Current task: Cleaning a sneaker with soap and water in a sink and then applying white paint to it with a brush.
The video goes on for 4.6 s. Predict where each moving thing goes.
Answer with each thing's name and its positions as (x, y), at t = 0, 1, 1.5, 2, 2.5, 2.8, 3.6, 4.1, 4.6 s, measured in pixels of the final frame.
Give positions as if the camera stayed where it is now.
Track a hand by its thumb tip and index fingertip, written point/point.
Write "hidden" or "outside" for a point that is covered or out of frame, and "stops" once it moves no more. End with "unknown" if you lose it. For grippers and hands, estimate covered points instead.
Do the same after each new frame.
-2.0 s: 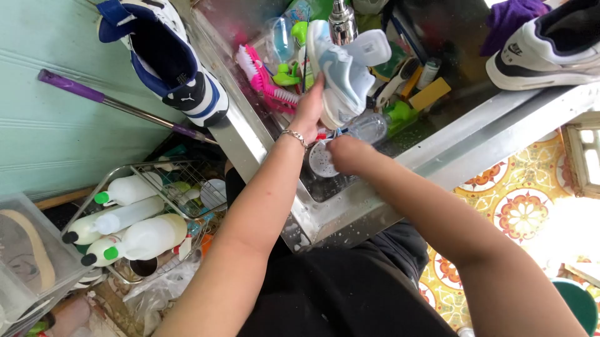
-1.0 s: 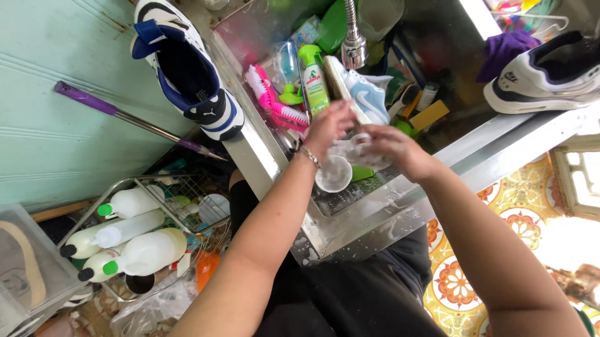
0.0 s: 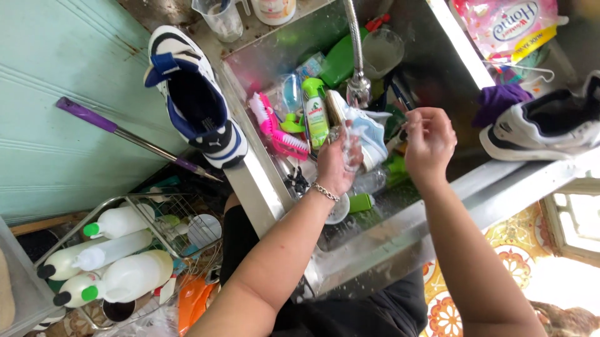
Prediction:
white shoelace: (349, 148) (331, 123) (351, 118) (357, 136) hidden hidden hidden hidden (374, 137)
left hand: (339, 131)/(351, 128) (314, 103)/(321, 103) (333, 110)/(325, 113) (324, 126)/(348, 125) (337, 129)/(366, 122) (345, 137)/(379, 133) (369, 139)/(388, 141) (358, 138)/(385, 133) (339, 116)/(375, 112)
right hand: (414, 112)/(411, 117) (359, 76)/(353, 73) (350, 118)/(356, 113) (354, 139)/(355, 120) (337, 161)/(338, 130) (338, 180)/(331, 147) (357, 154)/(367, 111) (343, 180)/(340, 142) (386, 125)/(381, 119)

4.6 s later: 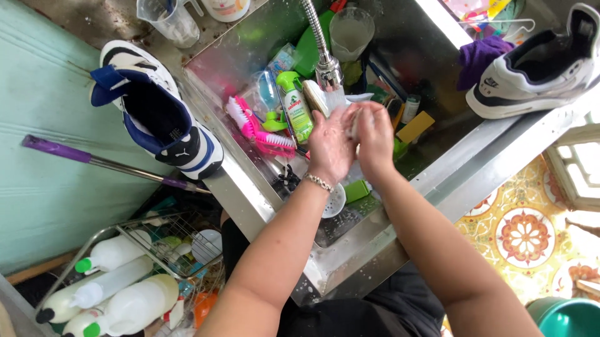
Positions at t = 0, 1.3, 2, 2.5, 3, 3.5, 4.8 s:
white shoelace: (354, 126) hidden (335, 105) (343, 102) hidden hidden hidden
left hand: (314, 111)/(352, 100) (353, 102)/(356, 97) (321, 95)/(330, 94) (329, 98)/(341, 99) (329, 92)/(340, 97) (344, 89)/(356, 76) (342, 101)/(344, 95)
right hand: (364, 111)/(359, 107) (345, 81)/(344, 86) (334, 77)/(329, 87) (353, 79)/(342, 89) (324, 98)/(322, 106) (331, 94)/(330, 89) (332, 91)/(336, 76)

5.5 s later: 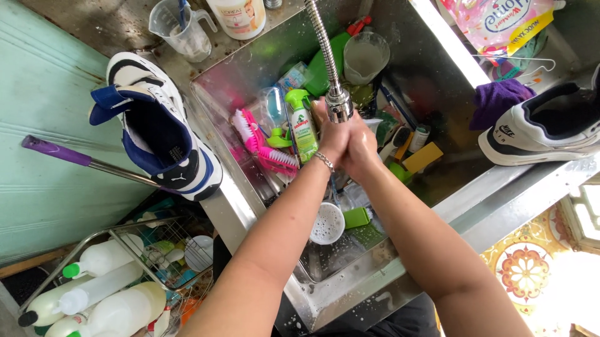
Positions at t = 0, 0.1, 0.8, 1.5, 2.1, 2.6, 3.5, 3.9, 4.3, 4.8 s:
light blue and white sneaker: (369, 129) (369, 129) (358, 148) (332, 147) (344, 158) (348, 132) (344, 108) (362, 143) (361, 167) (361, 172)
white shoelace: hidden hidden (387, 127) (369, 183) (377, 200) (364, 182) (356, 171) hidden hidden hidden
left hand: (330, 99)/(337, 98) (320, 95)/(331, 94) (361, 138)/(329, 139) (340, 153)/(318, 140) (330, 142)/(328, 136) (337, 124)/(326, 117) (319, 138)/(327, 114) (348, 129)/(345, 128) (360, 134)/(331, 122) (350, 129)/(359, 124)
right hand: (339, 112)/(332, 113) (339, 115)/(334, 106) (367, 134)/(382, 135) (350, 179)/(358, 175) (343, 162)/(343, 157) (348, 133)/(356, 123) (355, 108)/(352, 116) (370, 141)/(377, 140) (358, 156)/(362, 147) (356, 151)/(357, 144)

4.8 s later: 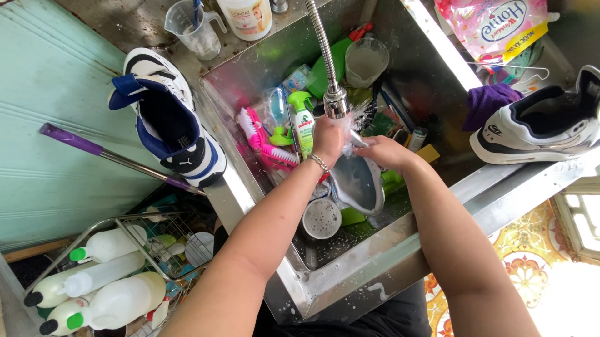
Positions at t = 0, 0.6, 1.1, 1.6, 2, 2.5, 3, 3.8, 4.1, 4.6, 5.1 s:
light blue and white sneaker: (354, 168) (349, 154) (354, 162) (357, 151) (361, 123) (407, 123) (390, 95) (372, 116) (363, 126) (358, 128) (360, 119)
left hand: (346, 128)/(354, 124) (333, 99)/(338, 89) (335, 108)/(337, 111) (341, 114)/(348, 87) (327, 102)/(325, 100) (365, 126)/(363, 112) (365, 132)/(339, 120) (331, 116)/(336, 125) (327, 130)/(332, 145) (337, 142)/(334, 133) (321, 111)/(329, 126)
right hand: (350, 149)/(352, 143) (351, 133)/(353, 131) (344, 156)/(359, 147) (345, 131)/(362, 138) (358, 116)/(378, 117) (420, 119)/(434, 94) (388, 102)/(405, 92) (390, 91)/(403, 117) (370, 94)/(380, 118) (359, 95)/(372, 117) (373, 89)/(376, 109)

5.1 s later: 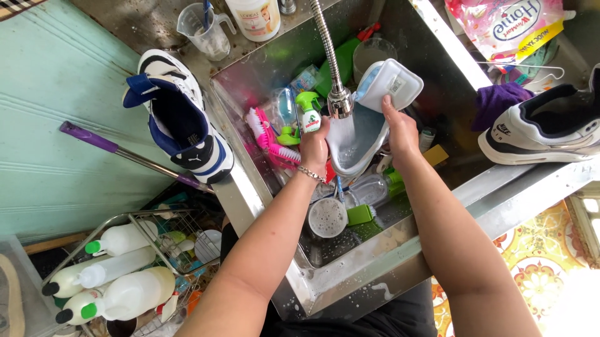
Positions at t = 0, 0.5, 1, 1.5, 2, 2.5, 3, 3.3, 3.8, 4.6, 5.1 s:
light blue and white sneaker: (366, 120) (361, 129) (308, 108) (293, 103) (295, 106) (311, 103) (322, 200) (340, 242) (328, 242) (326, 274) (342, 295)
white shoelace: hidden hidden (352, 159) (345, 137) (345, 138) (375, 150) (353, 211) (346, 229) (332, 262) (330, 271) outside
left hand: (327, 112)/(335, 126) (334, 111)/(367, 125) (288, 107)/(309, 113) (282, 114)/(294, 120) (285, 115)/(296, 122) (323, 133)/(282, 108) (305, 179)/(326, 186) (314, 225)/(352, 223) (299, 238)/(340, 234) (297, 264)/(339, 255) (313, 284)/(356, 277)
right hand: (378, 89)/(382, 110) (382, 93)/(363, 108) (354, 125)/(349, 122) (343, 126)/(338, 127) (351, 113)/(346, 128) (375, 136)/(374, 140) (352, 218)/(341, 211) (335, 233)/(334, 207) (334, 310)/(329, 300) (355, 314)/(367, 281) outside

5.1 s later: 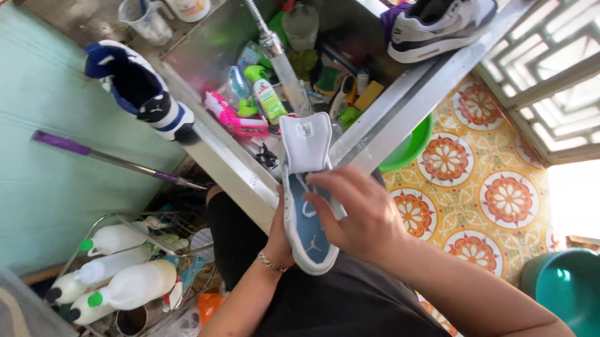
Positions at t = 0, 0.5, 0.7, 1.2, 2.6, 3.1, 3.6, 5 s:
light blue and white sneaker: (309, 195) (350, 194) (375, 197) (402, 209) (440, 178) (417, 150) (405, 133) hidden
white and black Nike sneaker: (441, 28) (441, 28) (441, 28) (441, 28) (441, 28) (441, 28) (441, 28) (317, 143)
left hand: (281, 189)/(319, 181) (315, 178)/(351, 187) (342, 178)/(370, 192) (397, 169)/(416, 200) (430, 134)/(429, 99) (404, 144)/(399, 89) (410, 141)/(397, 90) (301, 194)/(300, 166)
right hand: (311, 194)/(314, 169) (371, 231)/(361, 228) (391, 234)/(395, 239) (465, 177)/(446, 169) (489, 185)/(482, 182) (430, 158)/(432, 162) (404, 157)/(403, 142) (318, 201)/(313, 198)

